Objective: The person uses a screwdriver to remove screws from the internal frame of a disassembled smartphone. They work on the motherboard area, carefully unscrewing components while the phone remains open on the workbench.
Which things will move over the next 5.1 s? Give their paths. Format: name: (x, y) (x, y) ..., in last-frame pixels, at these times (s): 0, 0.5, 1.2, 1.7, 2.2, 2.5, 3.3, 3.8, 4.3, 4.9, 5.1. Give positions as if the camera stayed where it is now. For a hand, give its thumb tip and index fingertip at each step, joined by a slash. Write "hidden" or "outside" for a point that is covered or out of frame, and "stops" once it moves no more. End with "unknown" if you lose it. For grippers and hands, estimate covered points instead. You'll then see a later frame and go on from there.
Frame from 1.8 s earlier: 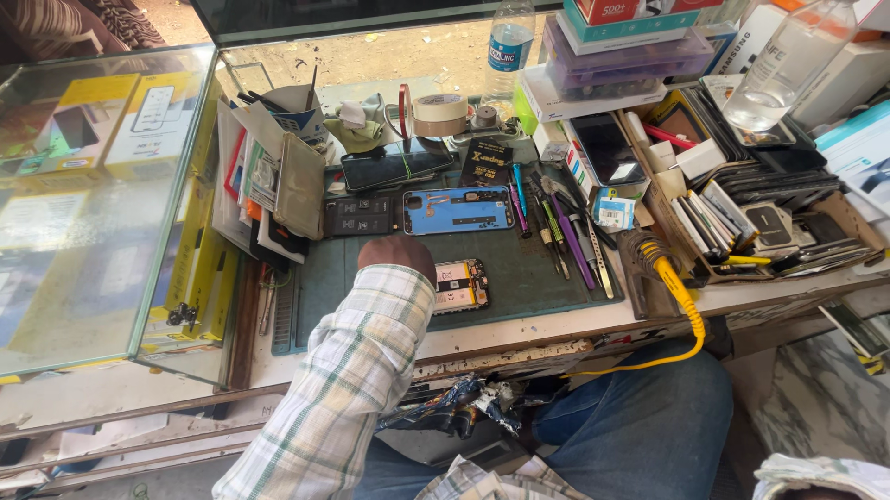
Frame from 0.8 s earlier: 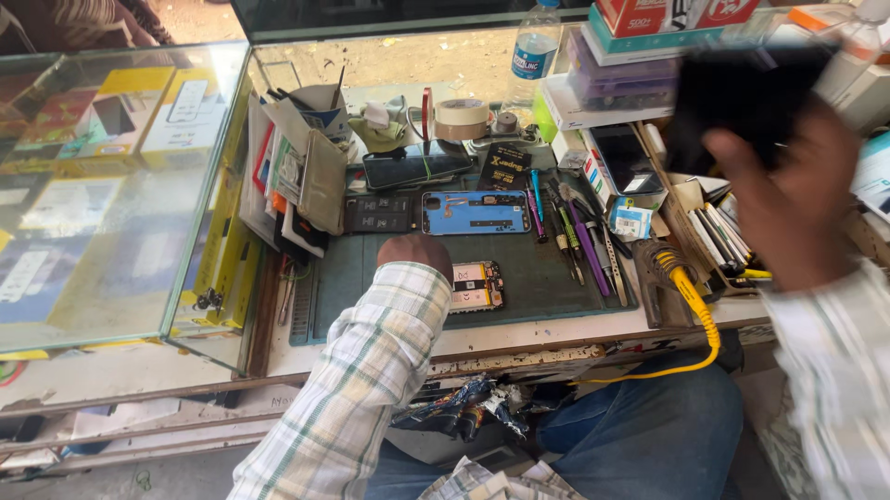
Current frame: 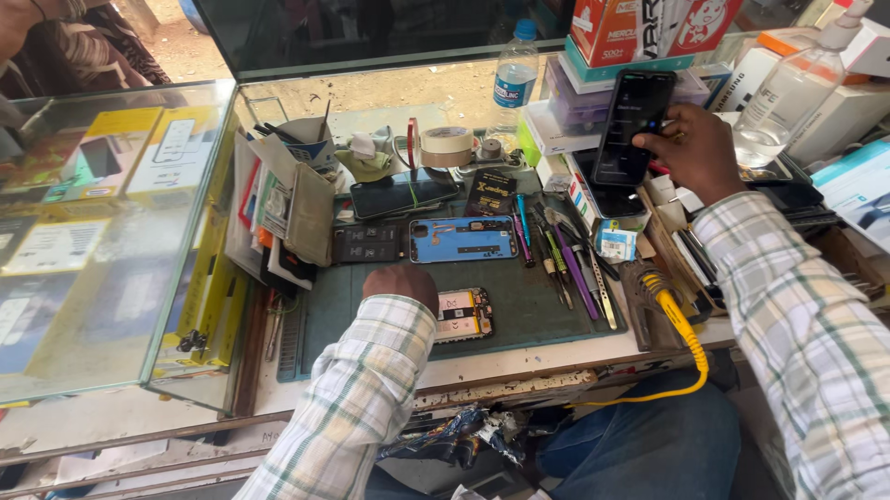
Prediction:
opened phone with exposed battery: (455, 315) (455, 315) (455, 315) (455, 315) (445, 315) (438, 317) stops
small purple screwdriver: (523, 237) (523, 237) (523, 237) (523, 237) (523, 237) (523, 237) (523, 237) (519, 239) (537, 241) (529, 276) (522, 272)
left hand: (420, 294)/(416, 298) (419, 297)/(414, 301) (418, 298)/(412, 301) (416, 299)/(412, 302) (410, 325)/(404, 316) (422, 345)/(402, 322) (394, 332)/(390, 316) (391, 329)/(386, 307) stops
right hand: (637, 143)/(660, 124) (616, 142)/(647, 85) (622, 183)/(642, 106) (607, 273)/(604, 219) (490, 335)/(497, 311) (485, 332)/(500, 319) (499, 327)/(505, 321) (520, 265)/(530, 250) (548, 242)/(547, 234) (543, 256)/(533, 235) (505, 276)/(511, 232)

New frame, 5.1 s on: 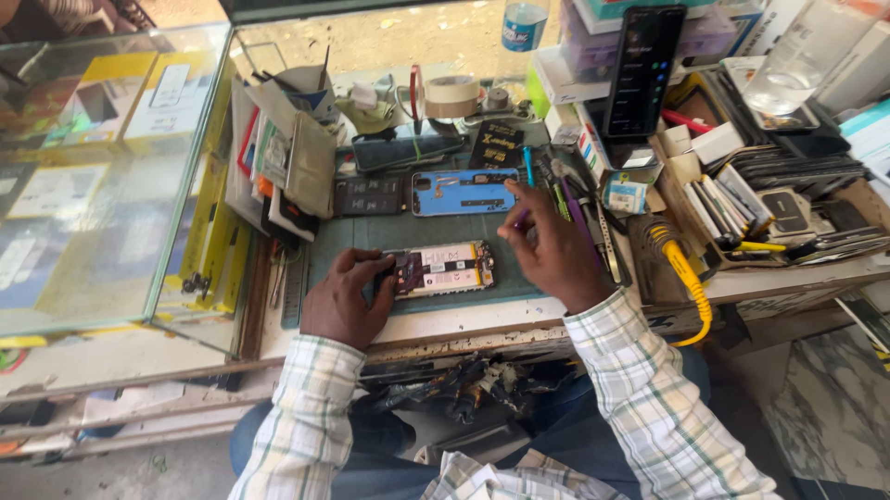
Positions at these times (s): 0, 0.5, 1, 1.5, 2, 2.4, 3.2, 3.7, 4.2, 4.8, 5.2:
small purple screwdriver: (523, 219) (561, 167) (555, 172) (542, 197) stops
silver precision screwdriver: hidden hidden hidden hidden hidden hidden (539, 207) (548, 143) (532, 168) stops
right hand: (507, 228)/(514, 180) (538, 180)/(570, 123) (535, 185)/(563, 134) (568, 193)/(574, 176) (597, 235)/(589, 197) (594, 231)/(598, 193) (539, 203)/(550, 174) (531, 158)/(559, 100) (518, 174)/(533, 123) (518, 179)/(529, 132) (519, 179)/(529, 132)

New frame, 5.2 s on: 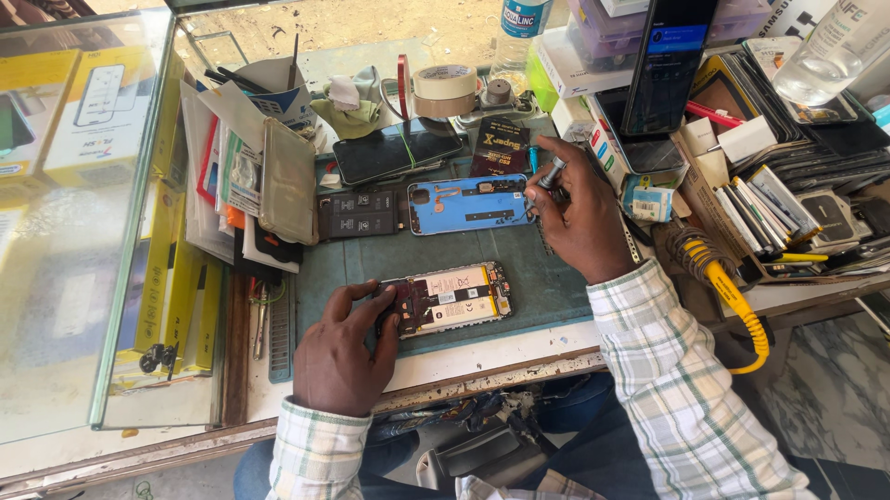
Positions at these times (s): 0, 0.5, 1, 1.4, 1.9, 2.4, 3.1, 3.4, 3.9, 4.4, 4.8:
opened phone with exposed battery: (446, 299) (443, 298) (429, 303) (415, 307) (410, 310) stops
silver precision screwdriver: (545, 182) (548, 175) (426, 244) (413, 279) (407, 291) (406, 288) (408, 284) (408, 284) (408, 284) (408, 287) (401, 305)
right hand: (529, 191)/(541, 137) (529, 183)/(555, 125) (421, 266)/(410, 200) (408, 306)/(386, 249) (405, 316)/(380, 262) (406, 308)/(384, 256) (406, 298)/(386, 243) (407, 298)/(387, 243) (405, 300)/(386, 247) (406, 305)/(385, 254) (406, 323)/(378, 280)

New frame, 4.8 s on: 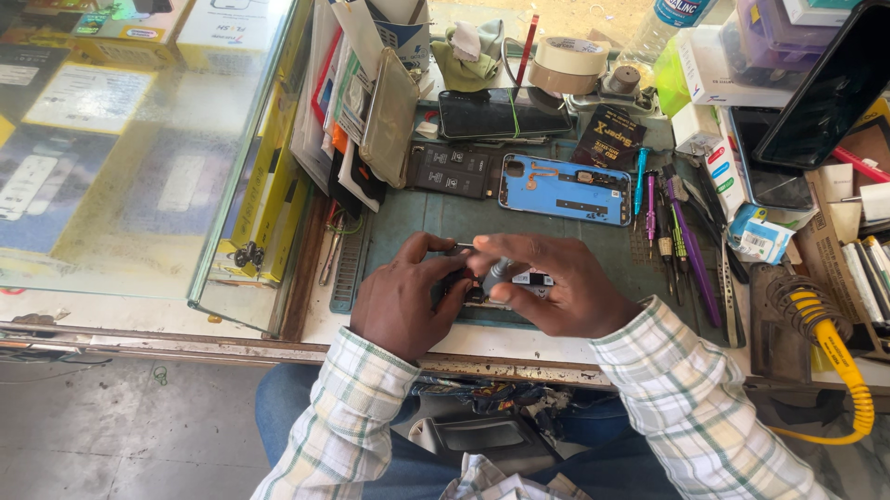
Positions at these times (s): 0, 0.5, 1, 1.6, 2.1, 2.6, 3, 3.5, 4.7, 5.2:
opened phone with exposed battery: (489, 283) (492, 283) (492, 284) (496, 283) (497, 283) (505, 280) (522, 279) stops
silver precision screwdriver: (496, 274) (494, 275) (492, 276) (495, 274) (493, 278) (507, 257) (696, 155) (658, 173) (606, 199) (552, 229)
right hand: (494, 293)/(482, 242) (483, 307)/(473, 253) (488, 304)/(473, 249) (487, 299)/(476, 246) (484, 312)/(474, 250) (497, 285)/(497, 214) (659, 159)/(728, 103) (629, 187)/(670, 125) (583, 221)/(607, 143) (538, 256)/(553, 176)

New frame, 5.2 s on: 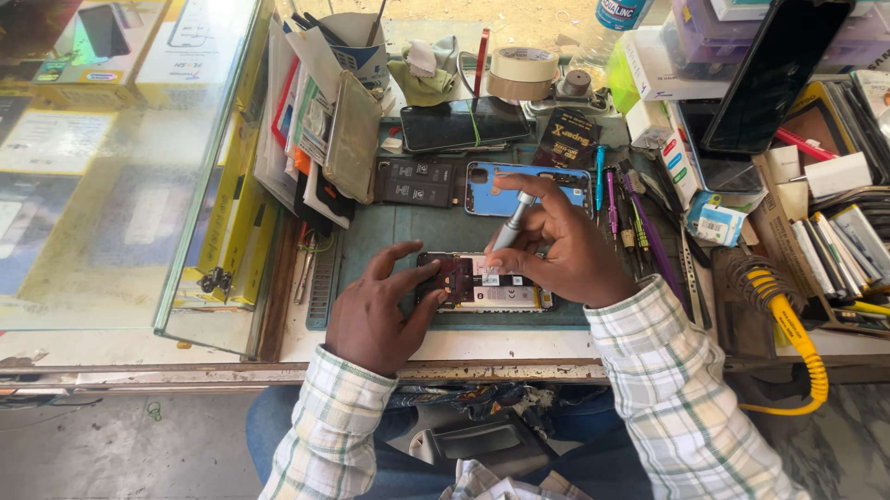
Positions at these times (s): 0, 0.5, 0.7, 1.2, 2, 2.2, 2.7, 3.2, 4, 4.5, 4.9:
silver precision screwdriver: (508, 233) (481, 251) (473, 257) (469, 258) (470, 257) (470, 256) (470, 257) (470, 257) (477, 235) (423, 203) (421, 215)
left hand: (440, 296)/(433, 267) (448, 313)/(443, 285) (443, 310)/(443, 293) (438, 310)/(439, 296) (434, 313)/(435, 299) (429, 313)/(434, 299) (428, 312)/(429, 300) (429, 311)/(429, 300) (422, 303)/(422, 292) (419, 303)/(419, 277) (421, 303)/(421, 279)
right hand: (498, 261)/(503, 183) (467, 282)/(475, 219) (462, 285)/(469, 228) (462, 278)/(474, 230) (460, 278)/(479, 233) (461, 278)/(480, 232) (460, 280)/(479, 233) (457, 283)/(478, 234) (465, 257)/(483, 207) (411, 236)/(410, 174) (408, 250)/(400, 182)

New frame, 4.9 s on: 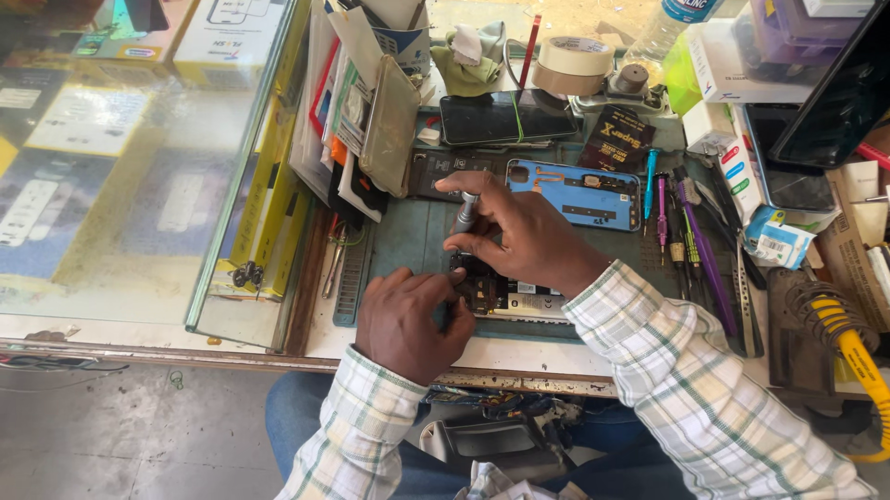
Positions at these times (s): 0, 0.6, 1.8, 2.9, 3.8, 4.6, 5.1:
silver precision screwdriver: (464, 217) (475, 200) (480, 205) (465, 225) (464, 223) (469, 225) (480, 207)
left hand: (457, 308)/(459, 283) (458, 309)/(453, 300) (457, 312)/(455, 296) (445, 291)/(440, 283) (431, 284)/(431, 281) (431, 279)/(430, 269) (450, 305)/(449, 295)
right hand: (448, 252)/(446, 181) (459, 219)/(466, 155) (464, 211)/(475, 169) (454, 239)/(455, 182) (459, 242)/(460, 184) (463, 243)/(471, 189) (463, 234)/(470, 164)

